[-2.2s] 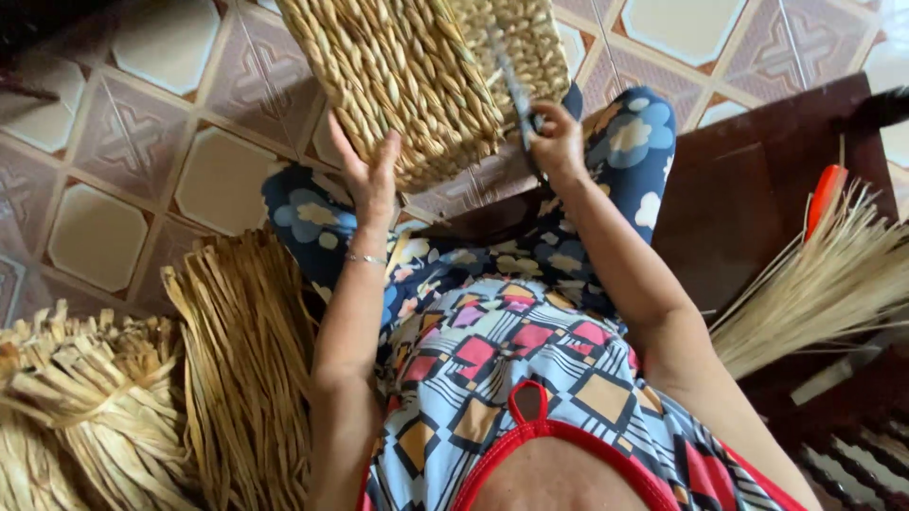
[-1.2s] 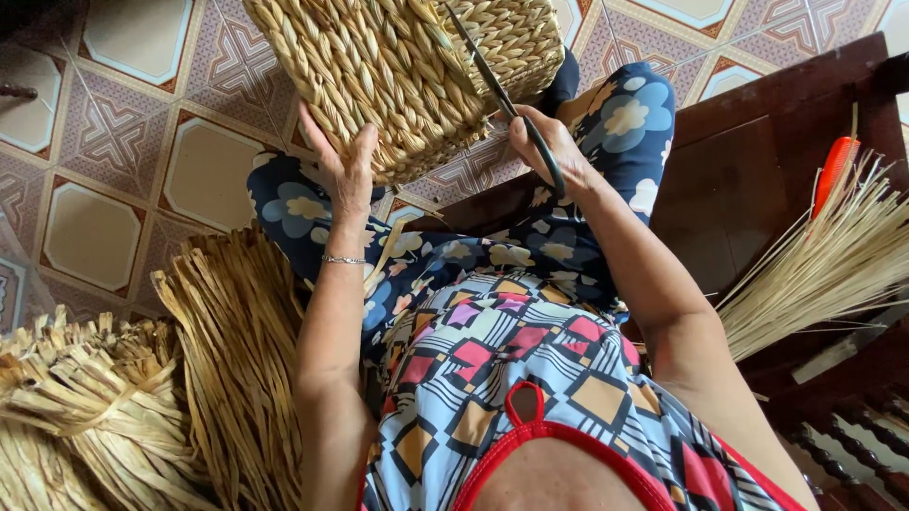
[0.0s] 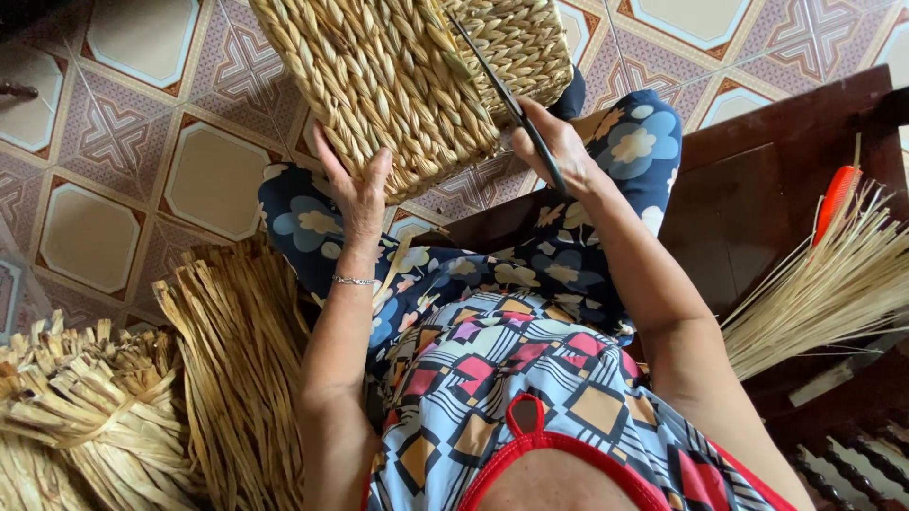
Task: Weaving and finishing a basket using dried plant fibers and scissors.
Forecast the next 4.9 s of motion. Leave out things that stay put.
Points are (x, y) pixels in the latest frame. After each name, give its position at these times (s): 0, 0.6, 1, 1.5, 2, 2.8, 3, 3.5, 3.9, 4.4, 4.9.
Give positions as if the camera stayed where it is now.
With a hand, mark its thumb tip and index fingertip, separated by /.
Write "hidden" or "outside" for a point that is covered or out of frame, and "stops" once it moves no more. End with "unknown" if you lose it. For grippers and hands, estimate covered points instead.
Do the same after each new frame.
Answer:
woven basket with unfinished yellow rim: (386, 85) (381, 78) (385, 75) (381, 67) (373, 53) (369, 43) (365, 42) stops
large black scissors: (517, 114) (507, 99) (528, 89) (492, 58) (488, 32) outside outside outside outside outside outside
left hand: (381, 154)/(317, 117) (384, 157)/(317, 121) (386, 156)/(319, 120) (386, 158)/(317, 121) (386, 161)/(318, 127) (387, 163)/(319, 128) (388, 162)/(319, 127) (389, 165)/(321, 127) stops
right hand: (515, 133)/(518, 98) (507, 120)/(508, 120) (520, 99)/(521, 77) (487, 60)/(491, 73) (491, 35)/(486, 52) outside/(462, 9) outside/(461, 6) outside outside/(452, 1) outside outside

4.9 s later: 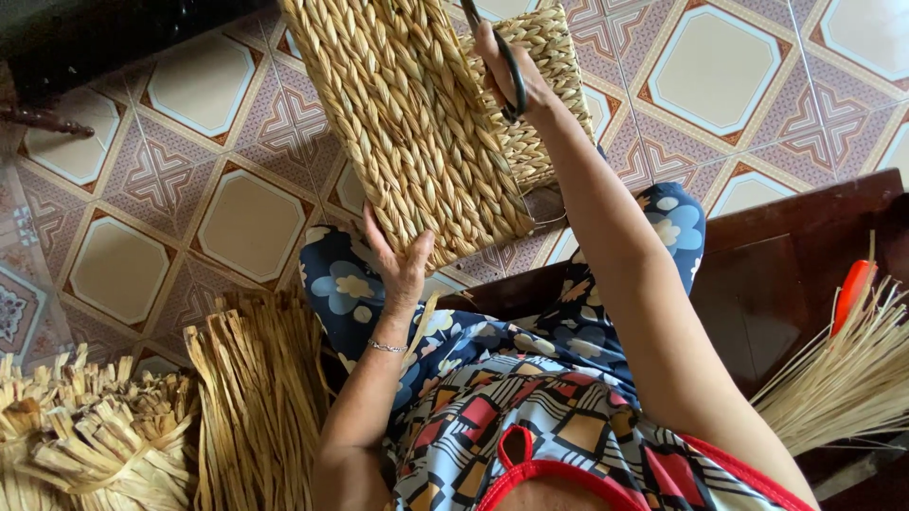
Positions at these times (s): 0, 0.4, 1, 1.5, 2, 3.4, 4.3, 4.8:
woven basket with unfinished yellow rim: (408, 125) (409, 124) (407, 122) (417, 135) (412, 129) (437, 150) (437, 144) (451, 144)
large black scissors: (493, 43) (488, 28) (485, 27) (482, 36) (499, 41) (601, 232) (635, 169) (626, 151)
left hand: (425, 236)/(369, 198) (428, 238)/(373, 199) (427, 235)/(373, 198) (332, 54)/(314, 56) (301, 57)/(271, 27) (444, 252)/(386, 213) (321, 210)/(328, 154) (359, 73)/(291, 10)
right hand: (486, 32)/(477, 55) outside/(460, 24) outside/(454, 16) (448, 31)/(452, 17) (478, 32)/(484, 8) (607, 257)/(585, 214) (591, 182)/(620, 136) (567, 163)/(611, 110)

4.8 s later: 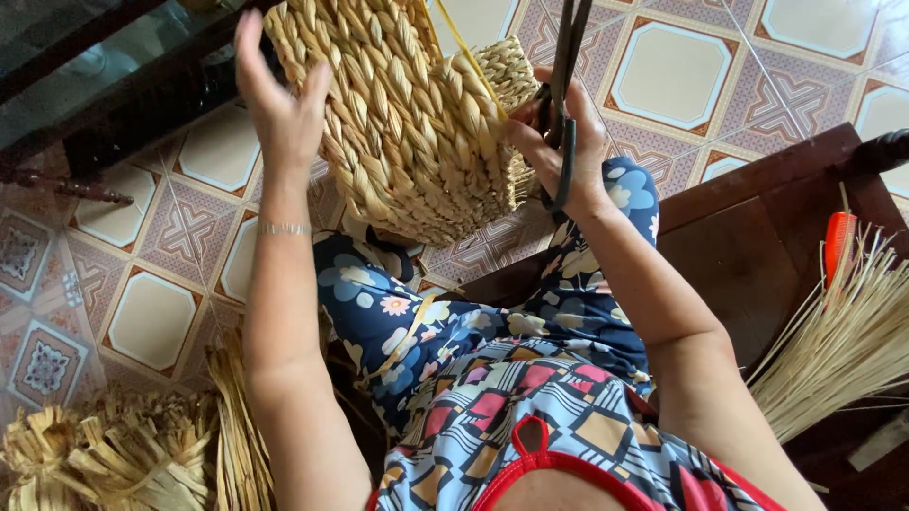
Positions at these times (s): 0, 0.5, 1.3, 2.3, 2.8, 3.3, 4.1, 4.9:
woven basket with unfinished yellow rim: (405, 121) (417, 130) (397, 139) (383, 180) (393, 191) (388, 191) (335, 160) (408, 187)
large black scissors: (558, 106) (556, 124) (565, 139) (550, 188) (482, 160) (501, 160) (412, 175) (541, 272)
left hand: (319, 68)/(252, 15) outside/(361, 7) (299, 37)/(289, 42) (296, 126)/(282, 146) (312, 153)/(296, 172) (308, 158)/(272, 148) (225, 158)/(187, 127) (409, 253)/(358, 227)
right hand: (509, 124)/(540, 71) (513, 159)/(530, 115) (518, 184)/(539, 146) (538, 211)/(534, 165) (477, 180)/(473, 142) (484, 181)/(488, 146) (433, 180)/(422, 151) (552, 277)/(521, 269)

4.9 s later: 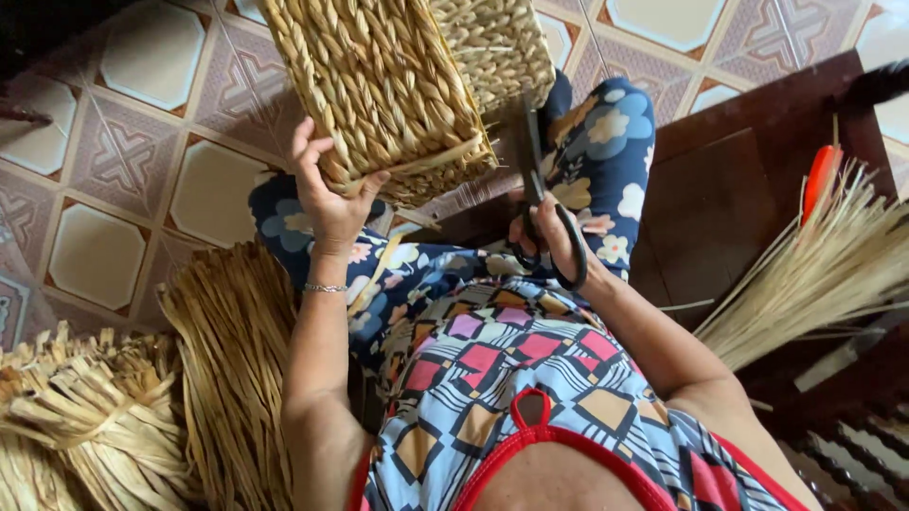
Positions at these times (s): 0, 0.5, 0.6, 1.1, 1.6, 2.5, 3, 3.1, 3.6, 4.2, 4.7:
woven basket with unfinished yellow rim: (386, 92) (391, 98) (394, 100) (396, 93) (394, 96) (393, 98) (399, 98) (400, 100) (417, 111) (411, 115) (411, 115)
large black scissors: (537, 196) (520, 146) (518, 142) (519, 144) (516, 126) (508, 114) (517, 107) (534, 106) (542, 137) (529, 134) (507, 124)
left hand: (390, 174)/(329, 141) (412, 188)/(354, 159) (413, 188)/(357, 160) (413, 189)/(359, 161) (416, 192)/(360, 160) (412, 194)/(363, 165) (410, 202)/(364, 166) (407, 207)/(362, 157) (439, 81)/(441, 76) (424, 68)/(426, 73) (343, 72)/(346, 50)
right hand: (550, 200)/(515, 193) (517, 156)/(513, 144) (516, 151)/(511, 140) (517, 148)/(508, 164) (507, 130)/(511, 121) (496, 111)/(504, 106) (506, 100)/(510, 107) (522, 101)/(533, 105) (542, 180)/(555, 121) (538, 171)/(539, 113) (513, 165)/(521, 104)

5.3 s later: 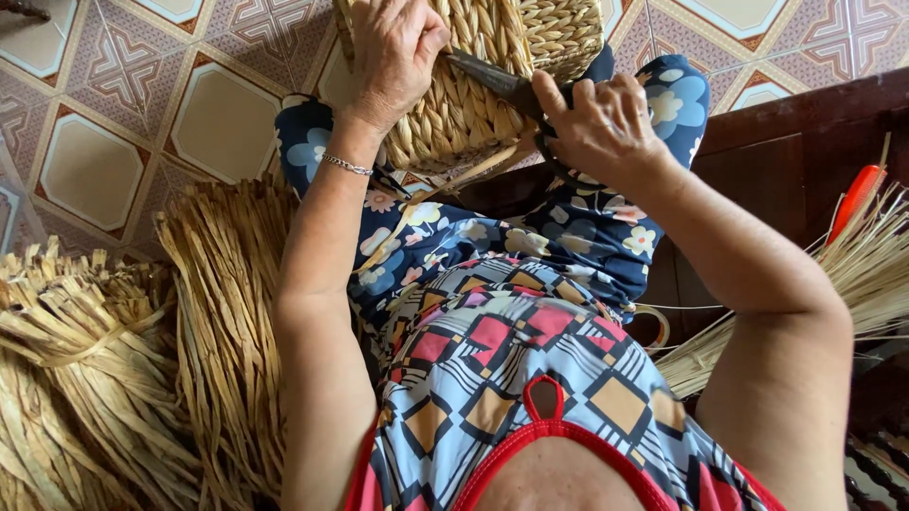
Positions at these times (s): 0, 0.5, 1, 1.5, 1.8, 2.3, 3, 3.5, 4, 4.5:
woven basket with unfinished yellow rim: (443, 82) (446, 65) (440, 41) (444, 26) (438, 22) outside (432, 5) outside outside outside
large black scissors: (523, 94) (563, 73) outside outside outside outside outside outside outside outside
left hand: (450, 25)/(437, 31) outside outside outside outside outside outside stops
right hand: (532, 143)/(539, 71) (552, 102)/(574, 55) (553, 23)/outside outside outside outside/(558, 43) outside outside outside outside

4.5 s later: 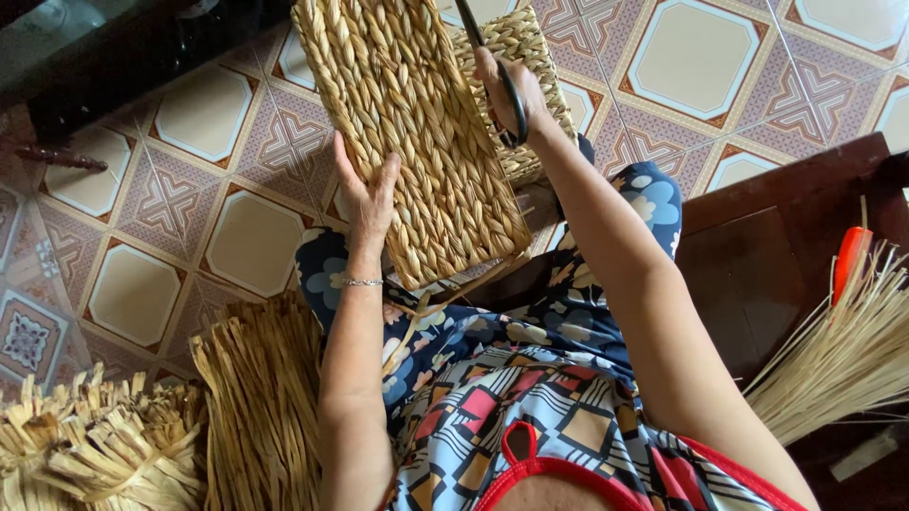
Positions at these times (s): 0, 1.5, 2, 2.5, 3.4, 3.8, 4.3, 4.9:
woven basket with unfinished yellow rim: (412, 139) (418, 129) (419, 129) (427, 161) (419, 205) (421, 215) (420, 217) (396, 208)
large black scissors: (487, 64) (482, 20) (481, 21) (606, 85) (760, 231) (752, 227) (746, 243) (719, 243)
left hand: (394, 160)/(338, 132) (392, 172)/(338, 141) (394, 172)/(339, 141) (389, 161)/(334, 137) (322, 194)/(321, 180) (321, 184)/(322, 171) (309, 186)/(316, 178) (295, 187)/(301, 169)
right hand: (484, 52)/(481, 80) (467, 4)/(474, 49) outside/(469, 49) (607, 45)/(607, 52) (741, 244)/(780, 230) (735, 248)/(771, 238) (763, 233)/(792, 231) (495, 202)/(496, 206)

